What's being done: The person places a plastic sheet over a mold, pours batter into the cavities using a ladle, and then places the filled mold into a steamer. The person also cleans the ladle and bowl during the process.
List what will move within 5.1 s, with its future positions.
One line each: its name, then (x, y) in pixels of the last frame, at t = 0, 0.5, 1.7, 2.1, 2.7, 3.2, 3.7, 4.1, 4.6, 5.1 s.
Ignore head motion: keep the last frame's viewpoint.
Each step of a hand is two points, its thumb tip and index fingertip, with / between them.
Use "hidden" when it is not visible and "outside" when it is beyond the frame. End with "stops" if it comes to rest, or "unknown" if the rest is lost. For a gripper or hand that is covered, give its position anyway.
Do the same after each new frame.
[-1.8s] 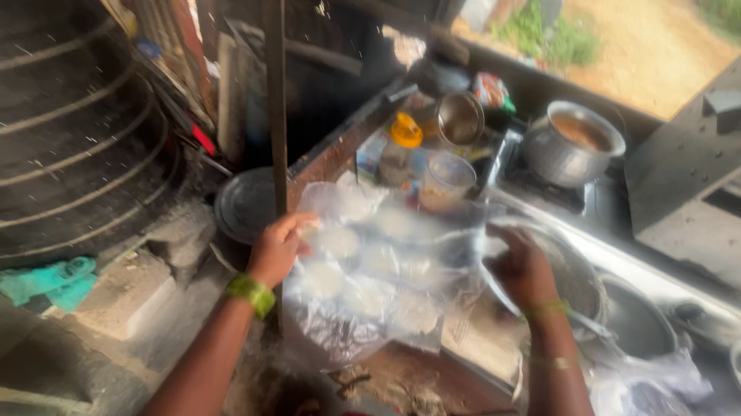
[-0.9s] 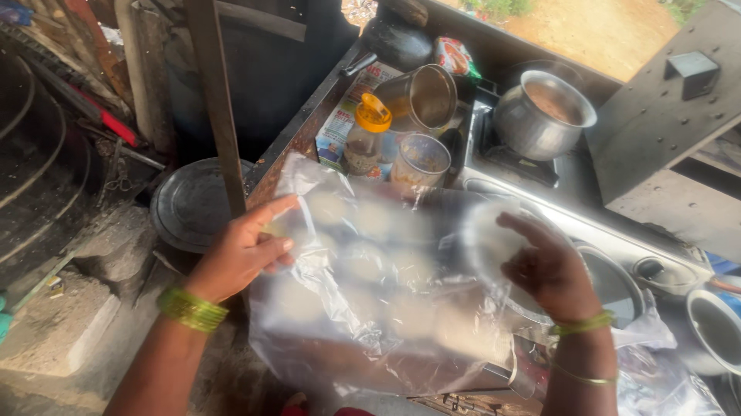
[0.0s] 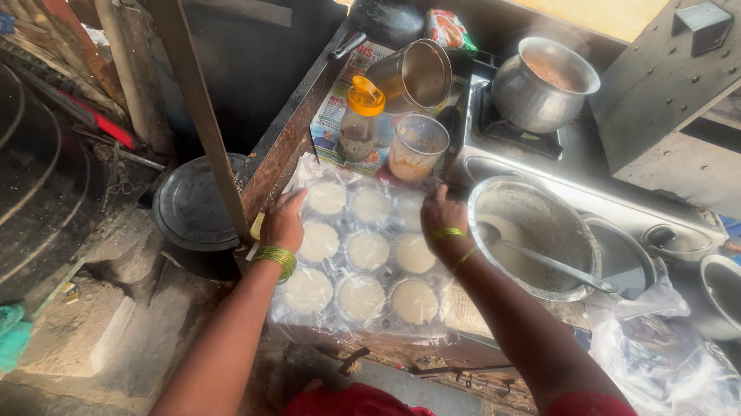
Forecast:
metal idli mold filled with batter: (365, 252) (365, 252) (365, 252) (361, 253) (363, 249) (368, 242) (466, 253) (708, 271) outside outside
clear plastic sheet: (365, 254) (367, 258) (359, 258) (361, 256) (363, 251) (367, 244) (468, 257) (722, 279) outside outside
left hand: (298, 213)/(305, 191) (305, 200)/(304, 194) (279, 317)/(254, 292) (253, 307)/(263, 300) (263, 301)/(270, 283) (262, 305)/(270, 283) (332, 364)/(332, 317) (518, 343)/(508, 299) outside outside
right hand: (434, 206)/(441, 195) (434, 216)/(441, 203) (416, 373)/(433, 329) (445, 319)/(436, 318) (440, 296)/(437, 321) (460, 294)/(448, 296) (593, 307)/(571, 305) outside outside outside

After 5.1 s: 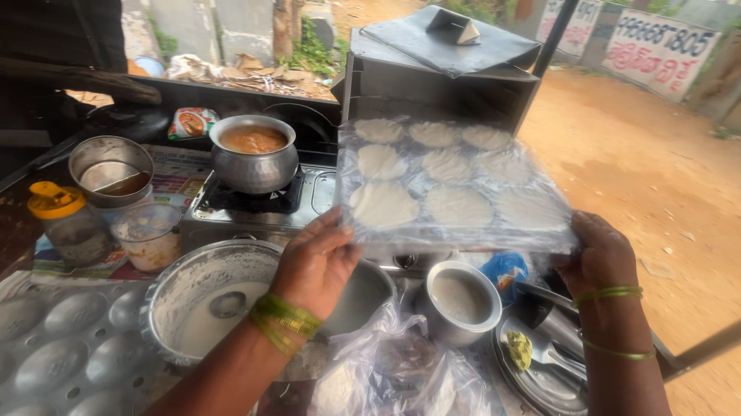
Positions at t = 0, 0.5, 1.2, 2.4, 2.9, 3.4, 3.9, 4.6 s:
metal idli mold filled with batter: (449, 177) (434, 139) (419, 131) stops
clear plastic sheet: (449, 179) (436, 141) (417, 133) stops
clear plastic sheet: hidden hidden hidden hidden hidden (379, 351) (422, 337) (340, 384)
crumpled bunch of plastic sheets: (399, 370) (399, 370) (399, 370) (399, 370) (409, 369) (419, 382) stops
left hand: (344, 230)/(347, 209) (347, 161)/(344, 159) (330, 195)/(335, 193) outside (106, 399)/(120, 375) (365, 381)/(354, 343) (368, 363)/(377, 360) (305, 382)/(293, 340)
right hand: (581, 215)/(567, 216) (514, 190)/(524, 185) (397, 183)/(423, 147) (234, 402)/(257, 366) (352, 385)/(368, 393) (395, 352)/(390, 363) (491, 298)/(475, 312) (379, 351)/(389, 331)

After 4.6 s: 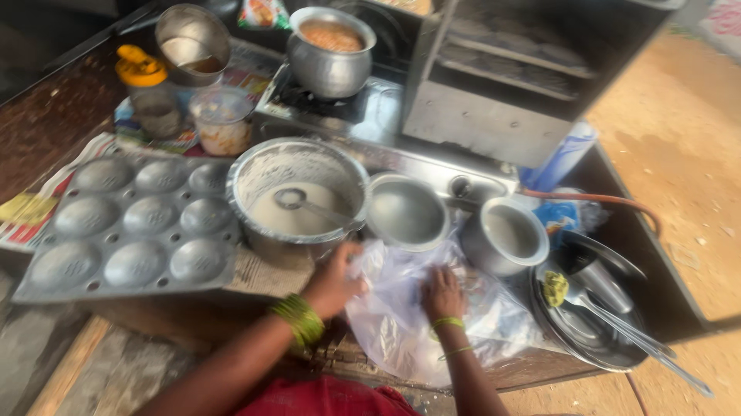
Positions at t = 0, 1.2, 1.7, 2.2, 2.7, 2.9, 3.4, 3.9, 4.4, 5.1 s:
clear plastic sheet: (388, 300) (108, 268) (81, 165) (58, 181) (61, 142) (118, 170) (178, 231) (168, 229) (178, 236) (143, 212)
clear plastic sheet: hidden (181, 255) (317, 232) (433, 212) (416, 195) stops
crumpled bunch of plastic sheets: (452, 314) (400, 285) stops
left hand: (365, 289)/(358, 251) (79, 253)/(83, 250) outside outside outside (13, 200)/(14, 145) (84, 235)/(92, 197) (140, 193)/(129, 160) (153, 197)/(133, 160) (77, 280)/(58, 237)
right hand: (422, 283)/(434, 267) (81, 268)/(94, 254) unknown

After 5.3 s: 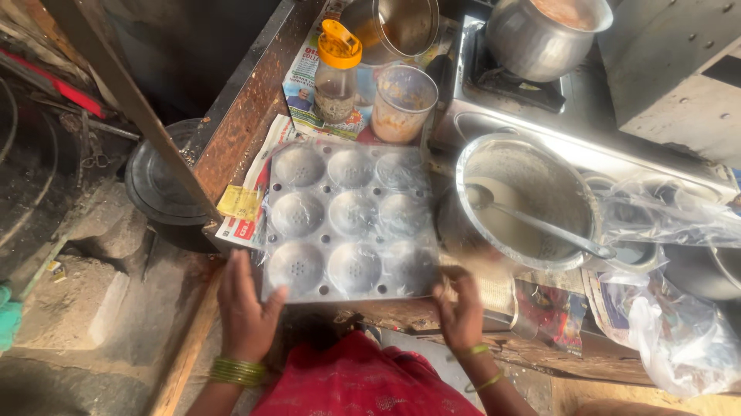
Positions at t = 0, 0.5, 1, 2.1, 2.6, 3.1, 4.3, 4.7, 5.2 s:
left hand: (278, 284)/(239, 255) (266, 298)/(260, 294) (278, 300)/(267, 294) (169, 322)/(172, 320) (251, 248)/(256, 233) (295, 189)/(286, 168) (310, 217)/(286, 173) (327, 230)/(293, 185) (320, 229)/(289, 185)
right hand: (436, 283)/(442, 267) (444, 282)/(448, 276) (430, 256)/(441, 247) (425, 19)/(398, 15) (465, 7)/(466, 18) (348, 166)/(350, 174) (299, 248)/(289, 212) (365, 248)/(388, 205) (303, 312)/(291, 269)

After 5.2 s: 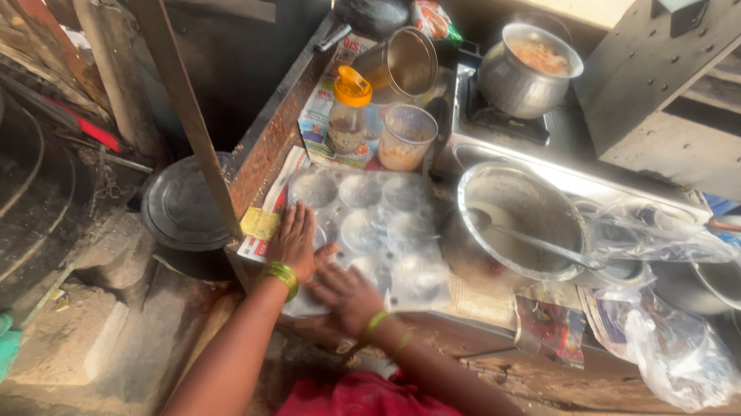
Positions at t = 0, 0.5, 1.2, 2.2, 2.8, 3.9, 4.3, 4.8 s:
clear plastic sheet: (361, 237) (364, 235) (364, 235) (356, 222) (366, 237) stops
large metal batter pot: (520, 224) (520, 224) (520, 224) (520, 224) (520, 224) (520, 224) (522, 215) (542, 237)
long steel ladle: (537, 244) (537, 244) (537, 244) (537, 244) (537, 244) (503, 230) (520, 213) (519, 245)
left hand: (335, 243)/(306, 205) (329, 241)/(302, 201) (303, 169)/(307, 162) (334, 187)/(322, 162) (338, 182)/(320, 151) (402, 261)/(383, 216) (493, 223)/(473, 234) (489, 266)/(477, 235)
right hand: (322, 320)/(310, 279) (444, 308)/(444, 272) (418, 186)/(417, 188) (360, 212)/(370, 181) (409, 184)/(434, 169) (530, 243)/(524, 236) (545, 221)/(555, 229) (547, 253)/(534, 252)

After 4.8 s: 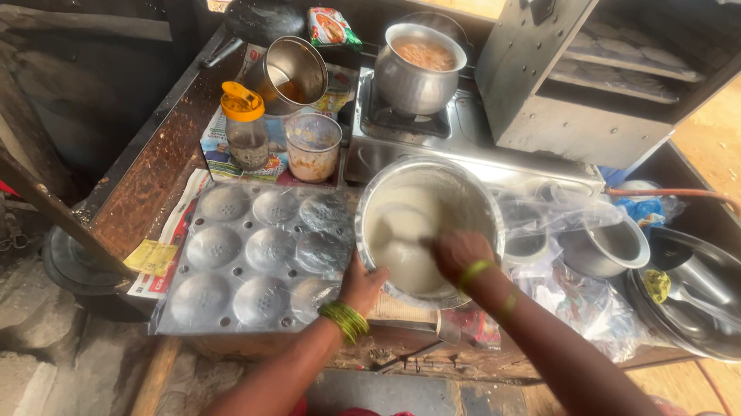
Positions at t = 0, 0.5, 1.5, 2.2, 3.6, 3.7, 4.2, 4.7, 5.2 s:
large metal batter pot: (428, 232) (448, 250) (443, 243) (436, 227) (424, 215) stops
long steel ladle: (417, 242) (471, 280) (481, 249) (468, 272) (356, 205) (335, 211) (307, 223) (313, 216) (462, 224)
left hand: (386, 266)/(375, 236) (403, 290)/(373, 240) (402, 282)/(372, 238) (394, 255)/(379, 231) (216, 317)/(215, 288) (209, 321)/(207, 294) (200, 322)/(200, 302) (193, 325)/(190, 308) (194, 336)/(167, 323)
right hand: (440, 246)/(432, 246) (494, 290)/(504, 294) (493, 267)/(495, 272) (501, 292)/(493, 280) (386, 232)/(380, 220) (360, 238)/(356, 225) (336, 244)/(326, 230) (333, 243)/(331, 228) (470, 235)/(483, 235)

